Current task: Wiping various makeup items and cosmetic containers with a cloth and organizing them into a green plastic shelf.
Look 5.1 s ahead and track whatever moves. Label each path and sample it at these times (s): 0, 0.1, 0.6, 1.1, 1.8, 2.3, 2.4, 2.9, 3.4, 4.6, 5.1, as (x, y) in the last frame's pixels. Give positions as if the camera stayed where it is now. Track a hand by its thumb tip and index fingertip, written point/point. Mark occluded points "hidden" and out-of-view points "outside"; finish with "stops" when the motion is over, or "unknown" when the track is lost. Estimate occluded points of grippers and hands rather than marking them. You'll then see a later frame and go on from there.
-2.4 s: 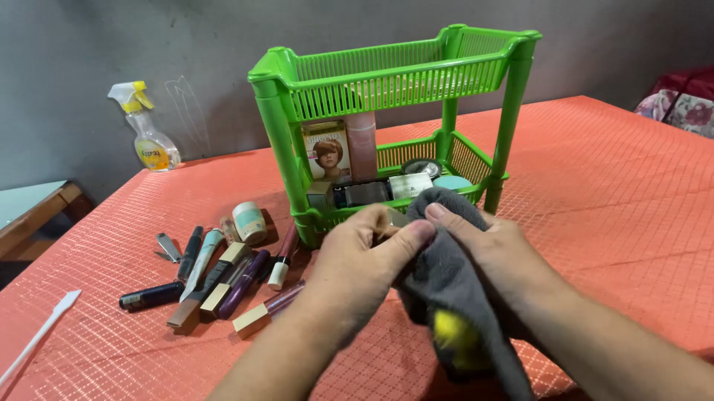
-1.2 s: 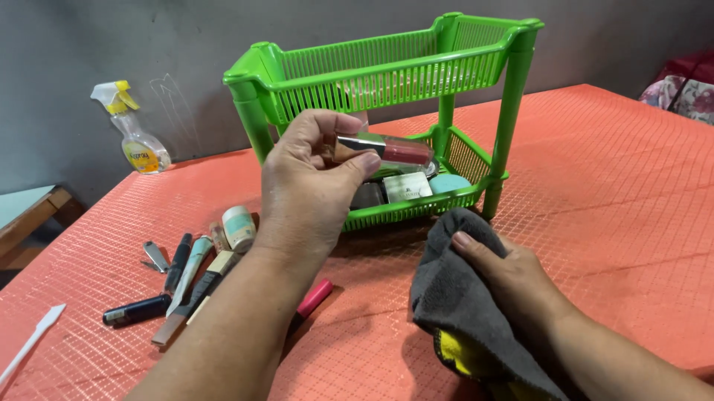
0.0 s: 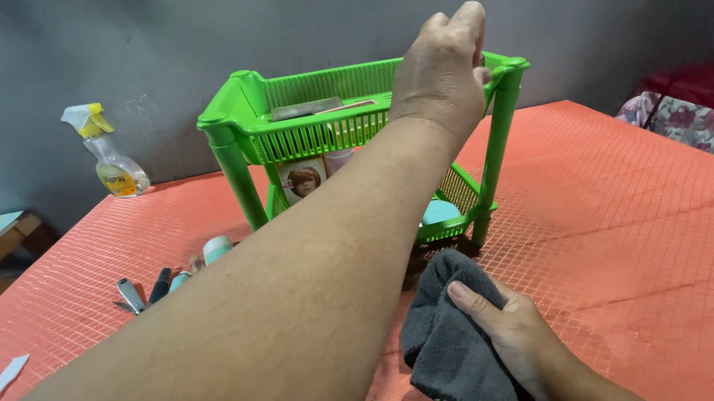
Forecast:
gray and yellow cloth: (452, 340) (452, 339) (456, 339) (454, 339) (451, 342) (451, 343) (467, 341) (418, 361) (402, 379) outside (478, 380)
pink lip gloss with white cap: hidden hidden hidden hidden hidden (215, 294) (244, 329) (399, 382) hidden (416, 336) (422, 343)
left hand: (484, 70)/(475, 45) (494, 64)/(482, 46) (476, 47)/(480, 23) (495, 99)/(490, 22) (274, 324)/(277, 301) (211, 312)/(209, 318) (228, 335)/(234, 346) (390, 359)/(401, 380) (370, 382)/(388, 385) (434, 351)/(414, 320) (443, 355)/(423, 335)
right hand: (455, 280)/(438, 289) (454, 283)/(439, 285) (458, 284)/(441, 284) (452, 279)/(434, 281) (457, 286)/(442, 291) (456, 285)/(440, 294) (461, 278)/(449, 287) (403, 334)/(402, 296) (427, 394)/(383, 343) (438, 312)/(427, 311) (413, 287)/(415, 263)

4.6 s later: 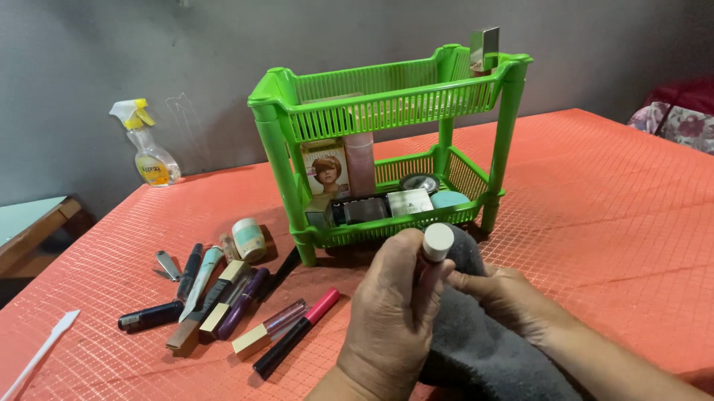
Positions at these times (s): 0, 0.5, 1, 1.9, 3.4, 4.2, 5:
gray and yellow cloth: (474, 340) (483, 310) (493, 271) (478, 319) (472, 273) (467, 274) (463, 287)
pink lip gloss with white cap: (434, 251) (438, 262) (443, 273) (421, 228) (471, 33) (469, 21) (469, 21)
cream bottle with teal label: (249, 239) (249, 239) (249, 239) (249, 239) hidden hidden (245, 208)
left hand: (448, 267)/(432, 242) (453, 293)/(435, 281) (421, 240)/(446, 275) (437, 247)/(423, 231) (481, 40)/(474, 41) (432, 1)/outside (263, 230)/(233, 218)
right hand: (449, 263)/(438, 268) (428, 235)/(429, 219) (428, 188)/(423, 187) (439, 241)/(421, 252) (466, 228)/(451, 255) (460, 226)/(448, 256) (461, 237)/(442, 261)

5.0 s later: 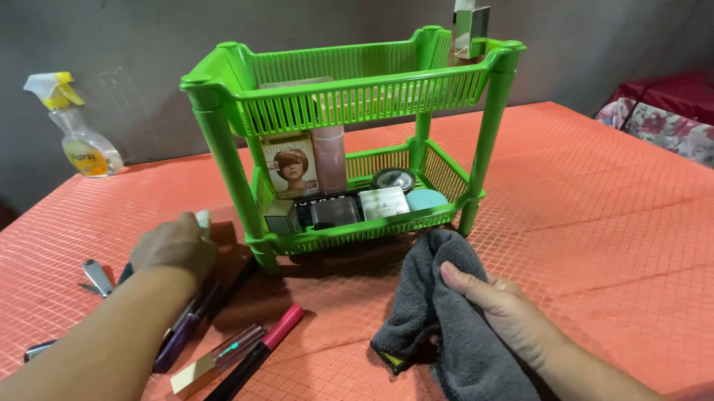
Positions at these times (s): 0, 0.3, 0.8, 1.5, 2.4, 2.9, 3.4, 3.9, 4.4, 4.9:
gray and yellow cloth: (448, 317) (465, 323) (407, 347) (449, 327) (524, 292) (496, 295) (470, 315) (439, 319) (452, 375) (506, 362)
cream bottle with teal label: (202, 224) (188, 275) (378, 358) (404, 295) (433, 314) (418, 303) (412, 303) (393, 332) (385, 231) (432, 315)
left hand: (225, 246)/(190, 231) (158, 287)/(181, 289) (371, 325)/(389, 336) (398, 282)/(413, 270) (403, 275)/(443, 293) (388, 271)/(438, 287) (384, 274)/(422, 301) (383, 248)/(424, 290) (382, 240)/(360, 204) (442, 328)/(424, 283)
right hand: (447, 262)/(425, 285) (455, 258)/(428, 277) (384, 302)/(377, 281) (436, 232)/(427, 239) (479, 191)/(448, 223) (439, 206)/(421, 222) (446, 189)/(413, 256) (423, 215)/(406, 231) (442, 230)/(397, 258) (457, 257)/(429, 285)

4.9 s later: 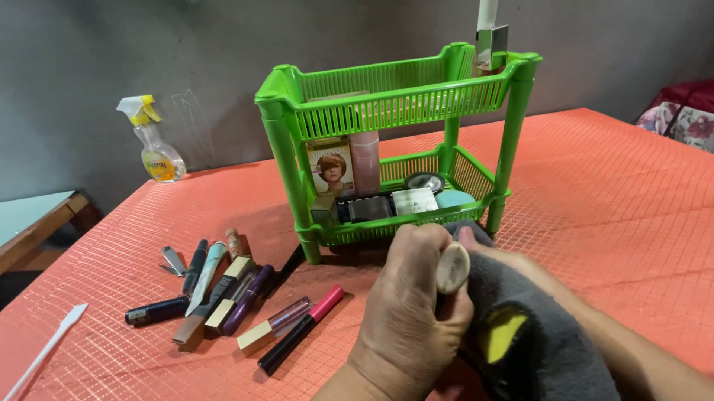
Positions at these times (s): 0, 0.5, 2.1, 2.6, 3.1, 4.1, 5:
gray and yellow cloth: (522, 329) (466, 291) (454, 288) (453, 283) (452, 286) stops
cream bottle with teal label: (451, 271) (434, 204) hidden hidden (450, 43) (448, 53) (440, 48)
left hand: (459, 283)/(443, 240) (442, 225)/(434, 191) unknown
right hand: (476, 236)/(451, 262) (478, 178)/(432, 207) (462, 225)/(433, 256) (465, 226)/(437, 254) (466, 228)/(436, 257) (465, 235)/(437, 265) (468, 235)/(444, 266)

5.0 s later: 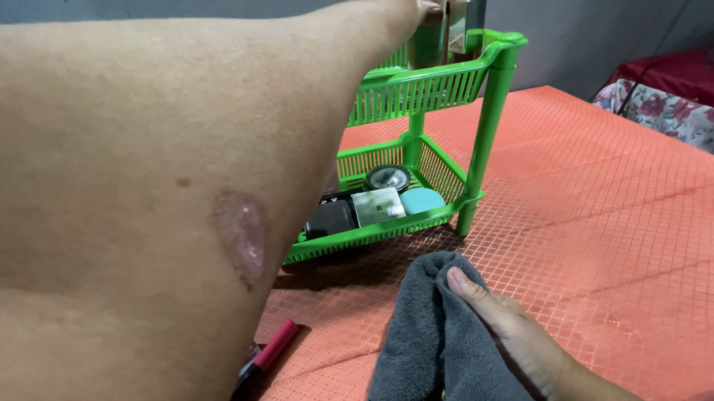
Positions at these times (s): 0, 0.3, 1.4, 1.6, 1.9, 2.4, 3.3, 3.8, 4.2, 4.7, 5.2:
gray and yellow cloth: (437, 338) (437, 339) (423, 339) (423, 340) (433, 331) (382, 370) (447, 372) (407, 379) outside (479, 358) (387, 368)
cream bottle with teal label: (428, 36) (433, 38) (436, 61) stops
teal and white squeeze tube: hidden hidden (131, 306) (132, 302) (88, 336) outside outside (324, 363) (369, 338) (408, 330) (379, 369)
left hand: (323, 114)/(355, 58) (301, 159)/(358, 69) (139, 348)/(127, 324) (120, 329)/(107, 328) (60, 356)/(81, 364) outside/(379, 393) outside (329, 372)/(327, 354) (374, 349)/(349, 289) (418, 352)/(405, 277) (399, 365)/(407, 344)
right hand: (458, 269)/(428, 301) (459, 272)/(428, 299) (400, 378)/(402, 321) (400, 379)/(404, 319) (409, 353)/(412, 309) (370, 370)/(366, 310) (412, 327)/(411, 308) outside/(376, 355) (402, 365)/(379, 345) (449, 237)/(432, 276) (384, 372)/(372, 315)

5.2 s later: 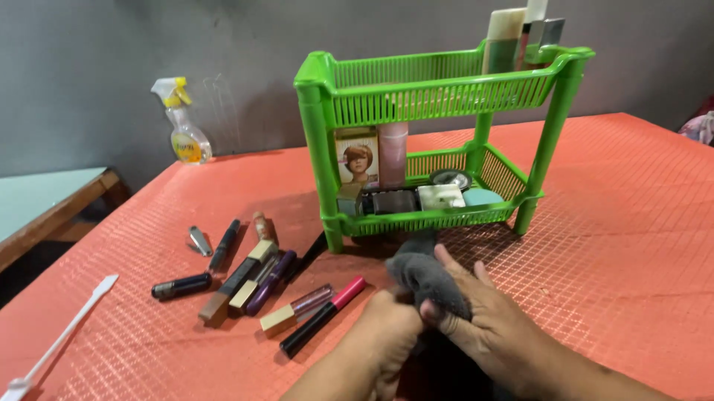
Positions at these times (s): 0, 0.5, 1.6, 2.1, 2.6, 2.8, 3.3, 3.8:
gray and yellow cloth: (435, 306) (455, 329) (496, 345) (457, 310) (476, 303) (487, 308) (515, 291) (508, 308)
teal and white squeeze tube: (431, 293) (409, 326) (424, 319) (430, 246) (467, 241) (461, 255) (399, 205) (426, 162)
left hand: (445, 303)/(453, 294) (408, 352)/(401, 316) (418, 344)/(421, 277) (436, 333)/(423, 278) (462, 331)/(453, 270) (456, 319)/(447, 281) (418, 225)/(408, 201) (428, 174)/(416, 149)
right hand: (433, 305)/(425, 267) (422, 304)/(422, 283) (455, 318)/(443, 294) (467, 236)/(451, 250) (462, 251)/(457, 255) (473, 243)/(471, 245) (525, 229)/(516, 239) (515, 264)/(503, 267)

